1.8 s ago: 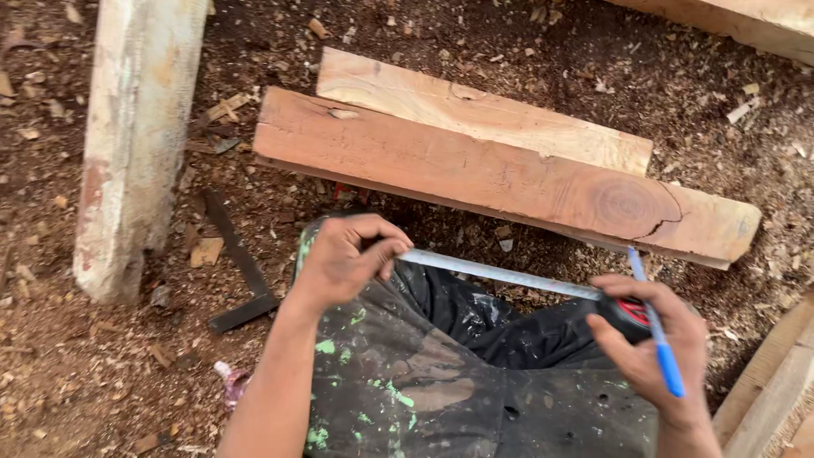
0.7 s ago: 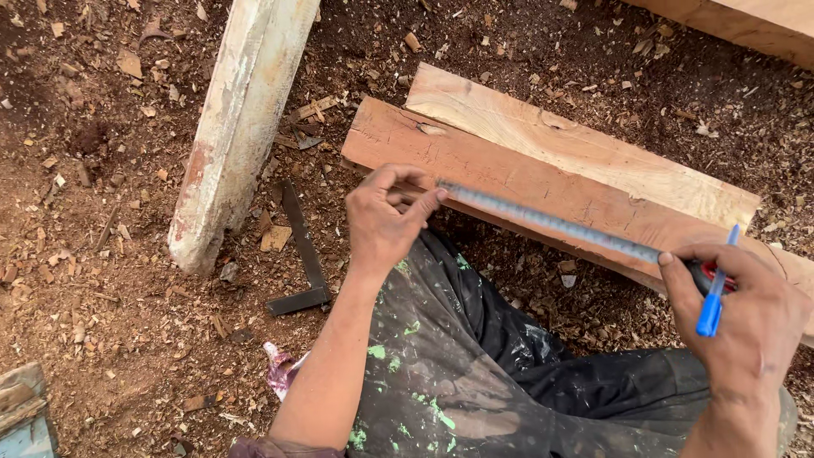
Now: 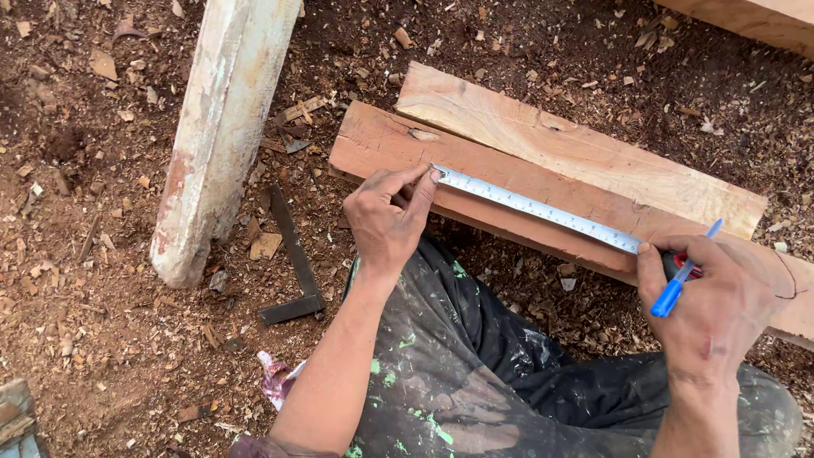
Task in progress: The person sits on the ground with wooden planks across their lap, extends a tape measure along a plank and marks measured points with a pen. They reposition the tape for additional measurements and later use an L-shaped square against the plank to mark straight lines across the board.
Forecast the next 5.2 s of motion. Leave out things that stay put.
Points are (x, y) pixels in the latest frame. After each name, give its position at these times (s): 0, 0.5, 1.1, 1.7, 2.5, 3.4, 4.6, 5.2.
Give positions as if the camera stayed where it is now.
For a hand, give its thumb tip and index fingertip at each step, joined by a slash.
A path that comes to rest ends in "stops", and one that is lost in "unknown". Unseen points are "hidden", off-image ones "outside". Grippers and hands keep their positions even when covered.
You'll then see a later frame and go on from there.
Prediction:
red and black tape measure: (678, 265) (643, 281) (619, 269) (614, 256) (646, 282) (668, 303) (675, 306) (677, 311)
blue ballpoint pen: (686, 270) (651, 285) (627, 276) (630, 262) (532, 236) (554, 200) stops
left hand: (433, 174)/(421, 164) (414, 189)/(405, 182) (439, 232)/(432, 224) (450, 229)/(450, 202) (470, 238)/(458, 202) (484, 256)/(484, 220) (489, 263)/(487, 233) (454, 230)/(437, 201)
right hand: (645, 247)/(662, 253) (623, 271)/(636, 272) (604, 258)/(616, 264) (602, 251)/(620, 252) (505, 203)/(506, 172) (500, 189)/(506, 196) (503, 196)/(507, 197) (499, 205)/(501, 196)

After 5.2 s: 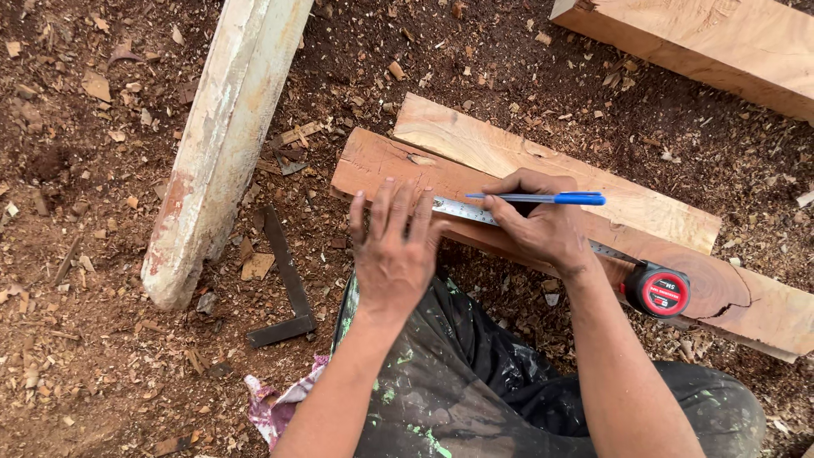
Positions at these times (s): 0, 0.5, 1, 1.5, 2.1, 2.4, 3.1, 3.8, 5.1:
red and black tape measure: (659, 290) (662, 287) (668, 286) (681, 304) (685, 296) (696, 299) (696, 310) (698, 310) (718, 314)
blue ballpoint pen: (538, 198) (525, 204) (694, 283) (677, 315) (674, 311) (694, 328) (587, 232) (580, 236) (592, 225)
left hand: (444, 224)/(427, 194) (427, 226)/(433, 204) (425, 225)/(432, 209) (456, 204)/(454, 197) (439, 209)/(458, 197) (444, 205)/(462, 192) (450, 208)/(468, 194) (449, 211)/(470, 193) (450, 293)/(464, 278)
right hand: (487, 199)/(489, 192) (474, 201)/(480, 197) (634, 283)/(663, 242) (655, 300)/(664, 289) (648, 288)/(657, 277) (656, 287)/(657, 264) (546, 211)/(542, 203) (535, 221)/(537, 221) (541, 217)/(541, 211)

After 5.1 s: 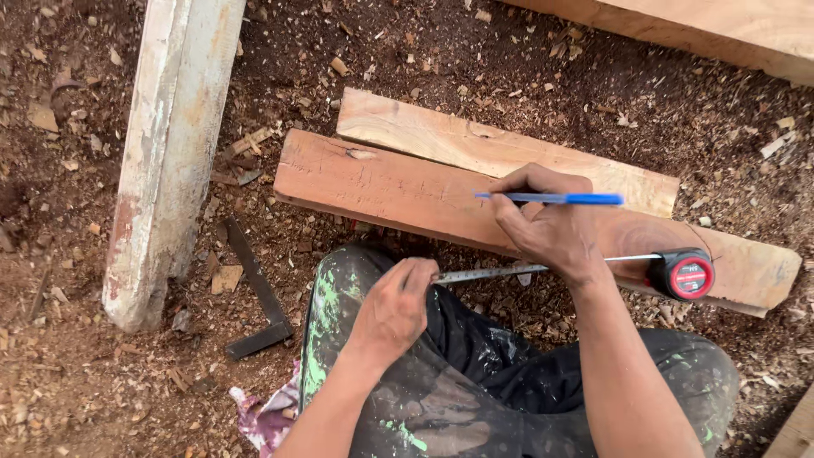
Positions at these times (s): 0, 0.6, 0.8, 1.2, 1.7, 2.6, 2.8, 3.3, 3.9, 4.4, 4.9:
red and black tape measure: (683, 274) (681, 271) (677, 271) (667, 271) (652, 274) (646, 279) (639, 280) (627, 283) (625, 286) (639, 287) (648, 291)
blue ballpoint pen: (551, 198) (559, 198) (556, 203) (559, 201) (510, 200) (544, 210) (512, 206) (437, 184) (446, 149) (447, 158) (509, 193)
left hand: (421, 283)/(432, 267) (432, 275)/(432, 269) (432, 275)/(431, 269) (427, 276)/(428, 270) (428, 278)/(429, 271) (438, 281)/(439, 273) (439, 281)/(438, 274) (444, 286)/(445, 275) (446, 289)/(446, 279) stops
right hand: (500, 196)/(500, 190) (505, 195)/(512, 197) (505, 199)/(509, 202) (505, 193)/(504, 191) (459, 196)/(464, 192) (493, 205)/(494, 201) (463, 199)/(465, 188) (395, 189)/(401, 184) (408, 173)/(409, 170) (406, 175)/(406, 171) (463, 202)/(462, 194)

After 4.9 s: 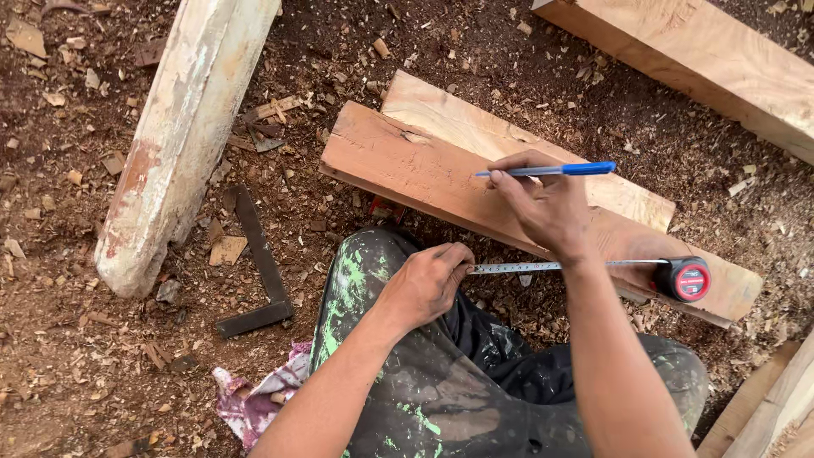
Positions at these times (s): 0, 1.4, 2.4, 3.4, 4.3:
red and black tape measure: (684, 279) (700, 277) (714, 276) (714, 279) (607, 274)
blue ballpoint pen: (547, 170) (707, 292) (697, 273) (698, 278) (595, 267)
left hand: (468, 269)/(469, 259) (487, 255)/(490, 251) (524, 190)/(524, 178) (529, 207)/(533, 187) (413, 177)/(403, 171)
right hand: (496, 175)/(494, 167) (654, 292)/(691, 256) (672, 267)/(685, 273) (680, 281)/(693, 277) (579, 281)/(585, 271)

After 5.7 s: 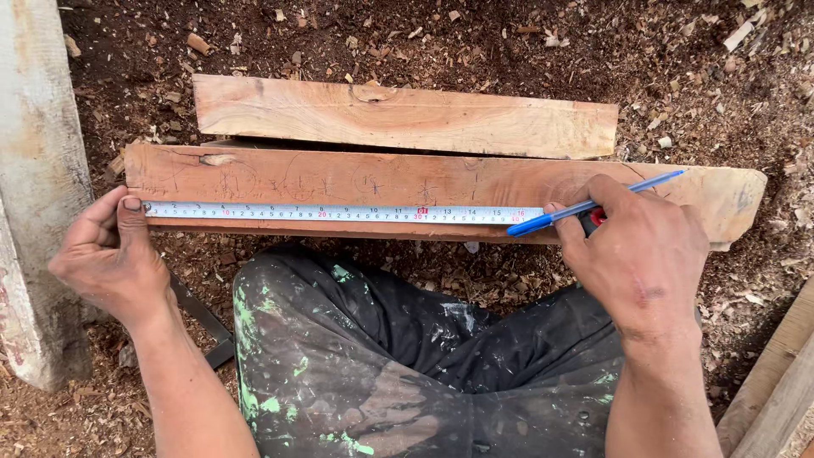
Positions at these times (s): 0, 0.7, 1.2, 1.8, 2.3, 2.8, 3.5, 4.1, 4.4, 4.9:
red and black tape measure: (589, 221) (573, 218) (688, 235) (705, 221) (789, 304) outside outside outside outside (425, 448)
blue ballpoint pen: (594, 204) (580, 200) (721, 247) (737, 248) (747, 298) (640, 452) outside outside (534, 450) (487, 426)
left hand: (133, 201)/(119, 193) (130, 194)/(121, 188) (285, 228)/(289, 220) (372, 186)/(367, 174) (335, 245)/(337, 243) (375, 453)/(380, 451) outside outside outside outside/(440, 421)
right hand: (554, 209)/(593, 223) (536, 216)/(558, 199) (674, 236)/(683, 215) (687, 253)/(706, 225) (689, 304)/(709, 260) outside/(608, 422) outside outside/(553, 456) outside/(534, 448) (455, 419)/(476, 417)

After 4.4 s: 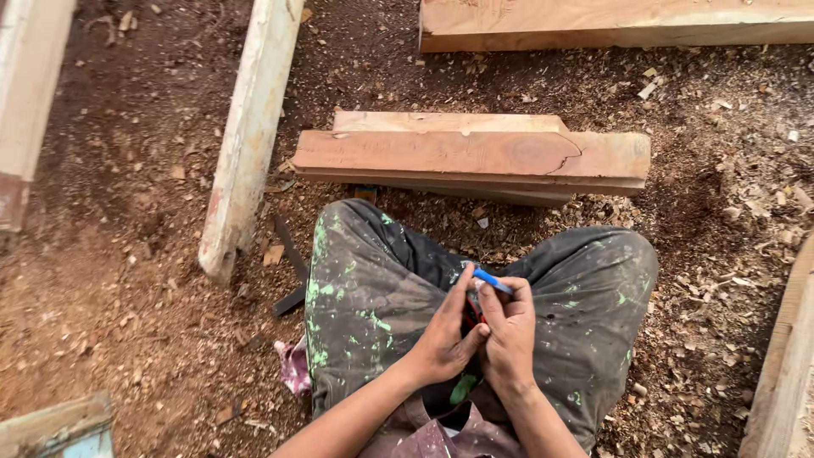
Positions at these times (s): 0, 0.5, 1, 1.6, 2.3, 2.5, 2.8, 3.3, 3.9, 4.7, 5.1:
red and black tape measure: (476, 303) (421, 291) (391, 243) (403, 243) (412, 243) (423, 231) (428, 234) (432, 237) (442, 200) (435, 138) (432, 137)
blue ballpoint pen: (492, 281) (466, 282) (476, 156) (516, 148) (518, 212) (531, 167) (512, 137) (520, 143) (485, 199) (506, 133) (504, 133)
reddish wooden plank with knot: (473, 156) (473, 156) (446, 155) (469, 154) (479, 148) stops
left hand: (491, 329)/(466, 266) (433, 302)/(432, 271) (395, 226)/(400, 235) (418, 240)/(416, 247) (430, 241)/(424, 239) (444, 230)/(433, 223) (449, 235)/(438, 227) (453, 240)/(442, 230) (466, 215)/(444, 174) (434, 137)/(427, 134) (431, 135)/(423, 132)
right hand: (487, 288)/(493, 283) (444, 279)/(459, 278) (459, 183)/(472, 144) (498, 179)/(506, 151) (499, 184)/(481, 190) (497, 152)/(495, 148) (479, 136)/(483, 138) (492, 139)/(493, 145) (463, 204)/(465, 194) (488, 139)/(489, 134) (486, 140)/(488, 134)

